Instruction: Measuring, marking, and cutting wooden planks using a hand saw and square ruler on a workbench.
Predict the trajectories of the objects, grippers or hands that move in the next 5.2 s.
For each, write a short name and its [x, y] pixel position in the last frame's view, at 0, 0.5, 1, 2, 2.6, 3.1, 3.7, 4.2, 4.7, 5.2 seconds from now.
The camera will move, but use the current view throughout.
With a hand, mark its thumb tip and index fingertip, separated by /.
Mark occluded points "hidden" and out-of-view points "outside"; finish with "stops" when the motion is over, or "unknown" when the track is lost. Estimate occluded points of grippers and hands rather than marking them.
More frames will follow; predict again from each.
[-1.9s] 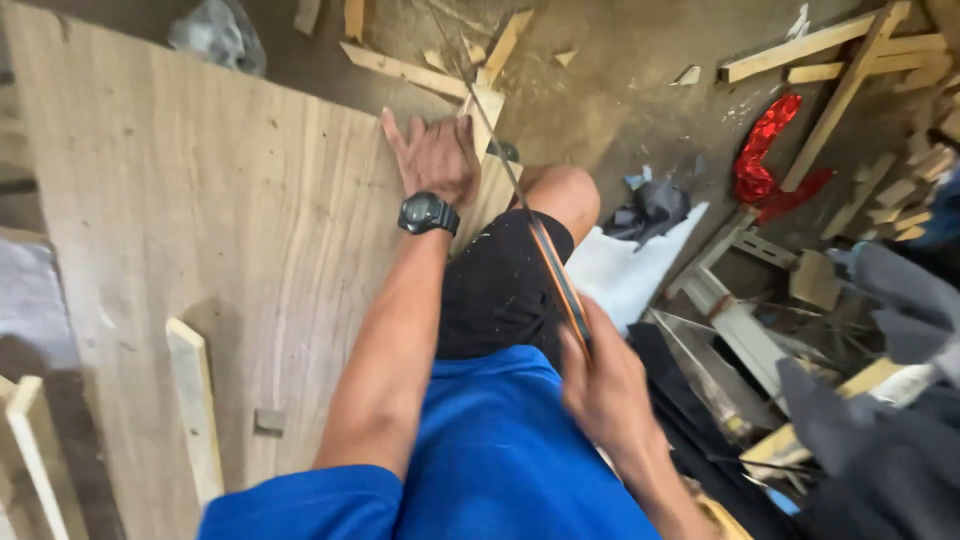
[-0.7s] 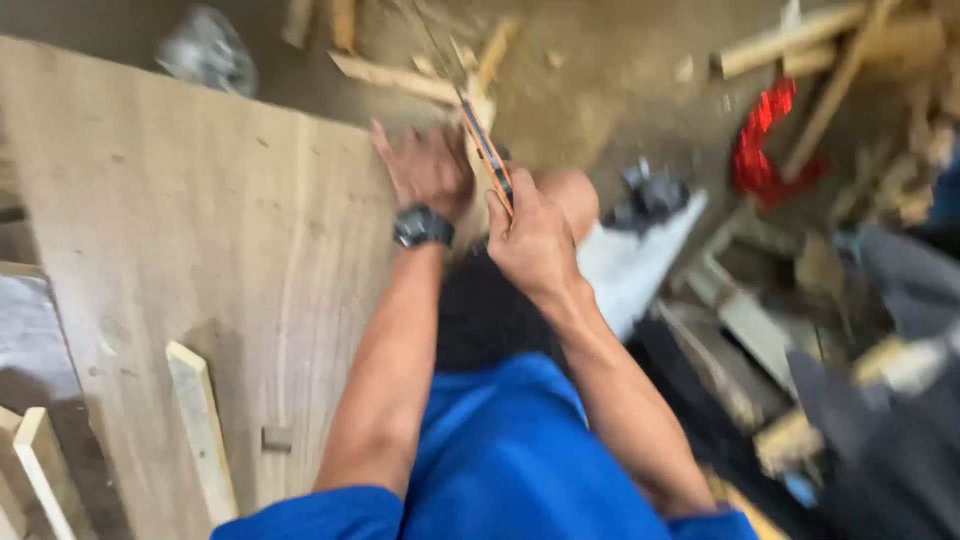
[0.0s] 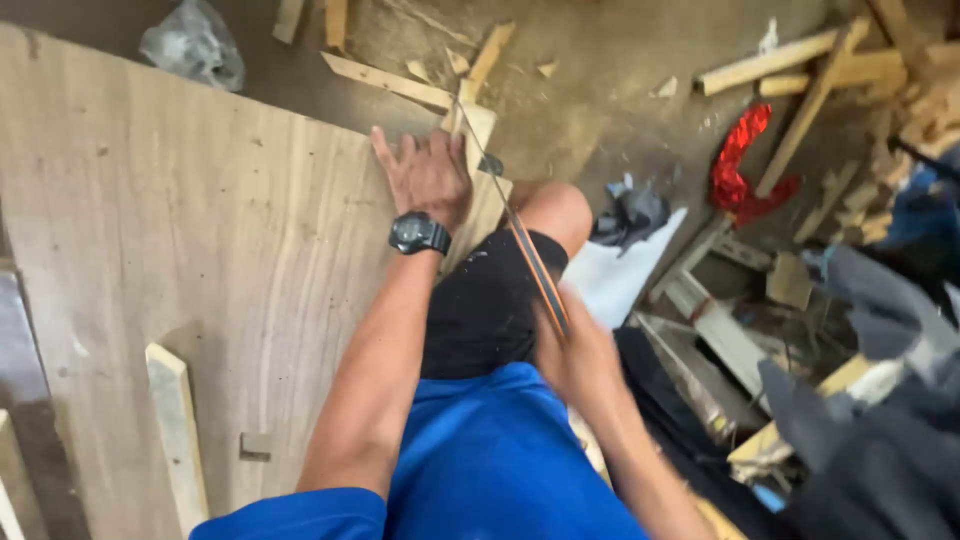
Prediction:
hand saw with orange handle: [510, 219] [479, 149] [460, 108] [494, 177] [471, 132] [484, 170] [515, 238] [486, 173] [490, 175] [499, 194]
left hand: [460, 132]/[445, 154] [462, 139]/[448, 161] [458, 134]/[445, 156] [461, 133]/[447, 158] [453, 139]/[434, 135] [455, 134]/[441, 155] [456, 141]/[447, 150] [459, 139]/[447, 158] [456, 134]/[444, 131] [454, 138]/[438, 139]
right hand: [528, 308]/[541, 284] [503, 235]/[508, 216] [486, 195]/[499, 189] [516, 263]/[520, 242] [496, 226]/[504, 198] [511, 267]/[515, 235] [545, 341]/[550, 313] [505, 259]/[513, 244] [508, 264]/[514, 260] [521, 288]/[525, 257]

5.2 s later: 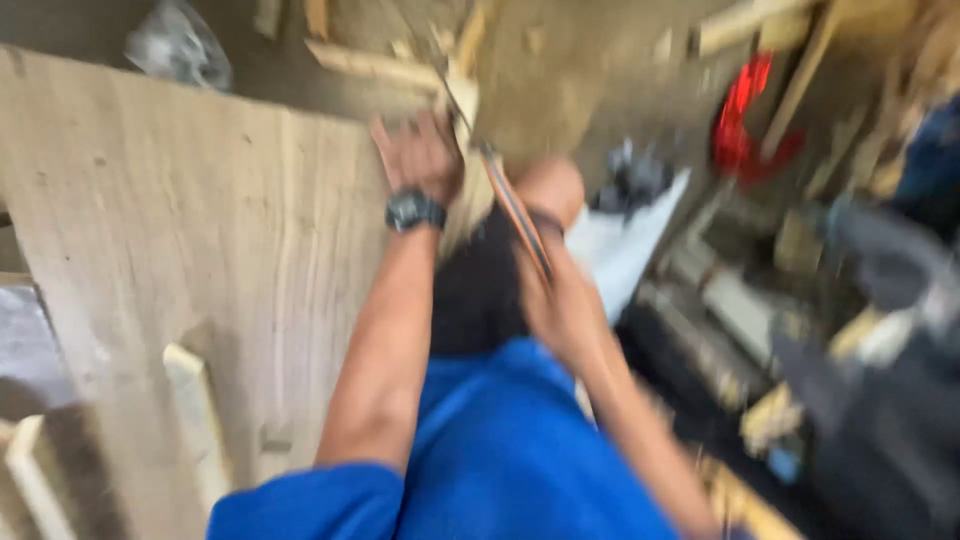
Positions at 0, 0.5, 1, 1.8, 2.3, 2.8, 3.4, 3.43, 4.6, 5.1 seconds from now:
hand saw with orange handle: [489, 162] [526, 233] [520, 227] [513, 215] [511, 213] [488, 174] [522, 234] [509, 210] [504, 205] [436, 90]
left hand: [441, 111]/[425, 113] [447, 110]/[433, 121] [436, 114]/[432, 119] [434, 113]/[427, 116] [436, 114]/[430, 125] [443, 109]/[435, 132] [438, 113]/[437, 125] [441, 112]/[438, 130] [431, 112]/[424, 119] [438, 103]/[430, 125]
right hand: [518, 255]/[520, 224] [552, 340]/[556, 322] [560, 324]/[558, 302] [563, 341]/[562, 317] [557, 317]/[558, 291] [518, 274]/[531, 244] [567, 335]/[569, 308] [546, 296]/[550, 269] [532, 305]/[544, 283] [470, 188]/[486, 176]

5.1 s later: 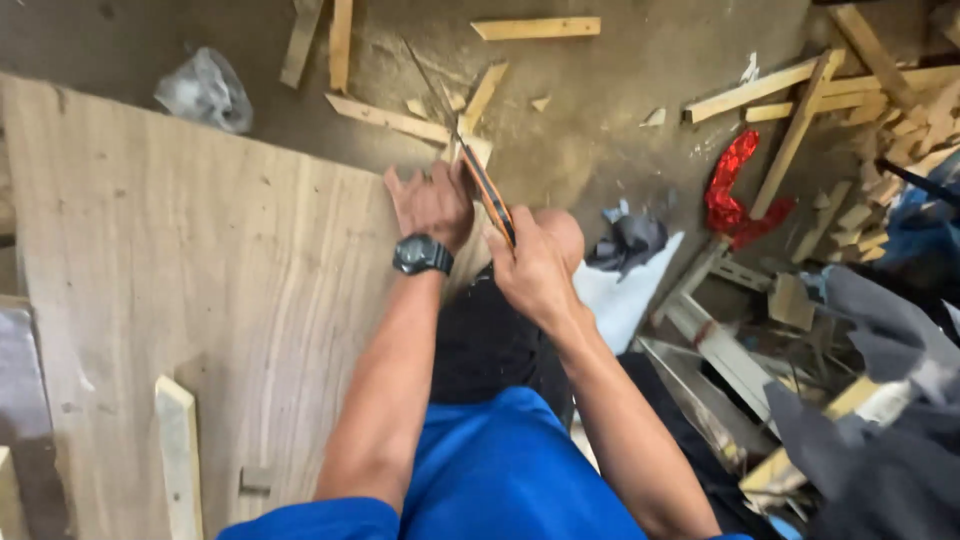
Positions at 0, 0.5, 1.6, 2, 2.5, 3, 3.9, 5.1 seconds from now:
hand saw with orange handle: [462, 147] [467, 150] [526, 276] [527, 271] [524, 266] [497, 178] stops
right hand: [487, 238]/[503, 227] [491, 233]/[503, 224] [558, 378]/[559, 341] [560, 375]/[560, 337] [562, 368]/[561, 337] [525, 265]/[529, 233] [517, 263]/[522, 253] [514, 238]/[517, 231]

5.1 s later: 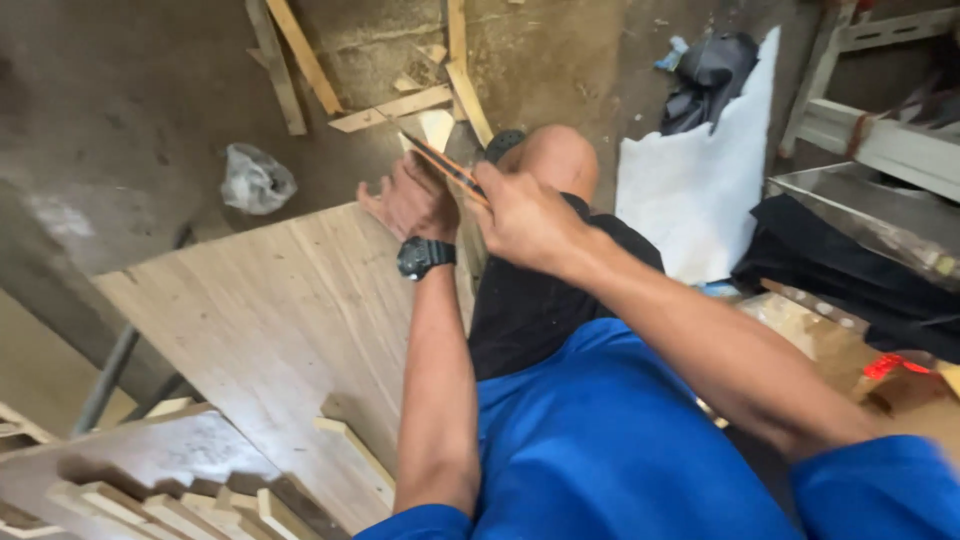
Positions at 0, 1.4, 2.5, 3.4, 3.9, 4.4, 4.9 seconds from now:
hand saw with orange handle: [427, 154] [701, 186] [815, 118] hidden hidden [896, 66] [892, 61]
long pale wooden plank: [425, 144] [441, 250] [461, 276] [419, 285] [391, 291] [370, 275] [421, 330]
left hand: [410, 150]/[422, 168] [408, 132]/[402, 119] [498, 362]/[461, 356] unknown
right hand: [473, 203]/[478, 192] [734, 269]/[727, 266] [831, 179]/[816, 196] unknown

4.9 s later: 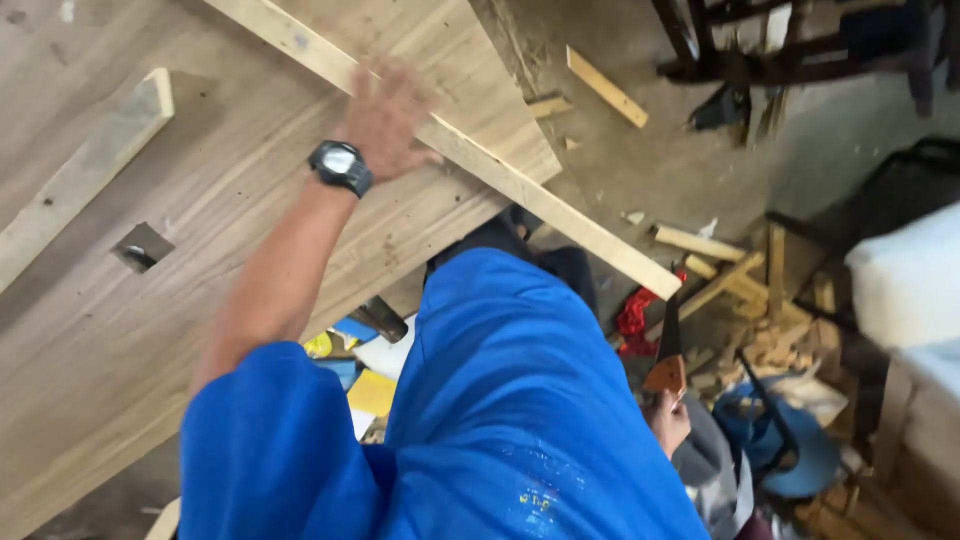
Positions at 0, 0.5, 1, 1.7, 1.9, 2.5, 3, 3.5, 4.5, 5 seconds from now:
hand saw with orange handle: [669, 345] [724, 339] [736, 246] [572, 113] [563, 104] [554, 90] [550, 89] [551, 93] [564, 144] [539, 73]
long pale wooden plank: [427, 132] [478, 70] [448, 32] [497, 23] outside stops
left hand: [439, 160]/[440, 97] [480, 105]/[487, 70] [540, 77]/[518, 60] [528, 99]/[489, 89] [534, 101]/[495, 86] [532, 107]/[488, 92] [536, 101]/[495, 86] [535, 99]/[496, 84] [533, 95]/[499, 81] [520, 78]/[494, 84]
right hand: [666, 392]/[662, 416] [701, 397]/[694, 405] [700, 348]/[706, 351] [599, 196]/[602, 173] [591, 185]/[596, 164] [580, 171]/[585, 147] [577, 170]/[584, 143] [578, 177]/[585, 148] [603, 238]/[603, 213] [565, 163]/[571, 155]

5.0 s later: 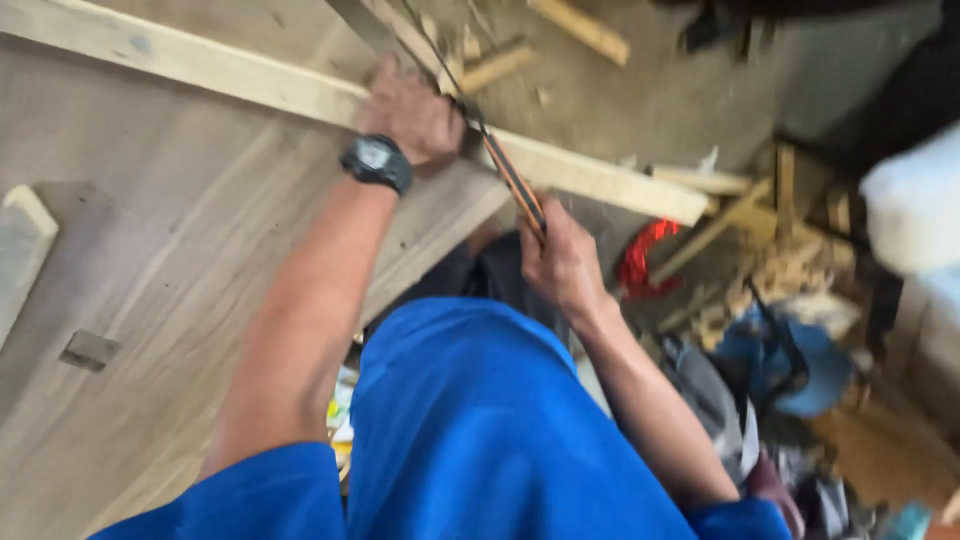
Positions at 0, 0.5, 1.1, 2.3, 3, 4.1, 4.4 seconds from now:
hand saw with orange handle: [477, 123] [521, 205] [523, 211] [501, 178] [530, 220] [511, 191] [551, 271]
left hand: [461, 113]/[435, 117] [463, 113]/[431, 141] [461, 117]/[432, 132] [454, 120]/[432, 137] [465, 117]/[435, 122] [458, 113]/[421, 153] [459, 116]/[422, 146]
right hand: [523, 224]/[528, 212] [574, 324]/[577, 291] [562, 308]/[564, 283] [528, 248]/[533, 241] [587, 316]/[567, 326] [560, 295]/[560, 270] [592, 372]/[590, 332]

